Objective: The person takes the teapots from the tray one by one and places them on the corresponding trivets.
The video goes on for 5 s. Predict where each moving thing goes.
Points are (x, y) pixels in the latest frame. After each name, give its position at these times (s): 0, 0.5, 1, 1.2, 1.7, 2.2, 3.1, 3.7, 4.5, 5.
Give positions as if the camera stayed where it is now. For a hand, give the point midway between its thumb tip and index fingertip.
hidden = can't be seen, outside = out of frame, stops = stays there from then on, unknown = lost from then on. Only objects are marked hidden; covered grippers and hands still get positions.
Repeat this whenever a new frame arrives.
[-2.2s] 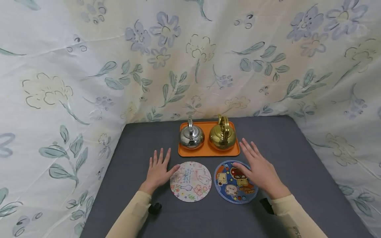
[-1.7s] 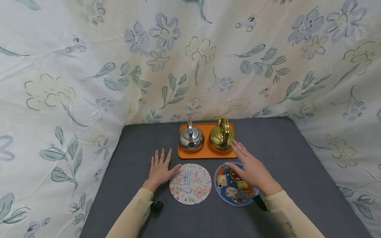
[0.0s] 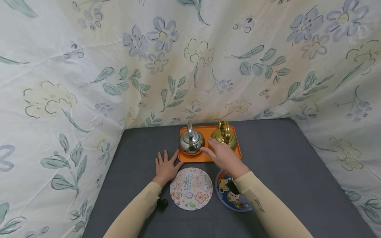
silver teapot: (192, 141) (192, 141) (192, 141) (192, 141) (192, 141) (190, 141) (191, 144) (190, 147) (192, 157) (192, 165)
right hand: (205, 144) (198, 138) (191, 134) (190, 136) (186, 135) (189, 134) (192, 135) (192, 137) (196, 148) (196, 156)

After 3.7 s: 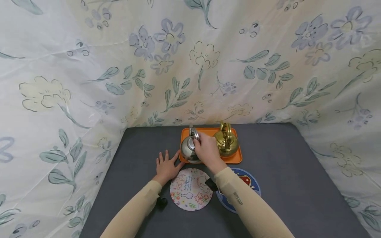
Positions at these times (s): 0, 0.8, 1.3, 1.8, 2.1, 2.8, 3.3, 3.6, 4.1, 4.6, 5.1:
silver teapot: (193, 147) (194, 158) (194, 166) (192, 174) (190, 177) (191, 181) stops
right hand: (195, 138) (198, 149) (199, 157) (195, 164) (193, 168) (192, 172) (191, 173) (200, 159) (212, 138) (225, 124) (227, 125)

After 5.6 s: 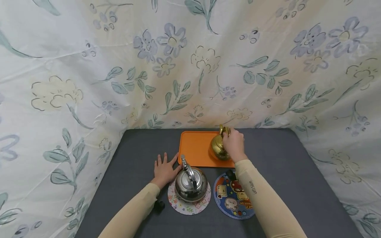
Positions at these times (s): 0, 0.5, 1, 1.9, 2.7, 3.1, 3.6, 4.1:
gold teapot: (224, 146) (224, 147) (225, 148) (231, 164) (229, 170) (231, 176) (235, 182) (234, 185)
right hand: (227, 132) (228, 131) (230, 131) (236, 146) (239, 154) (241, 161) (245, 168) (244, 170)

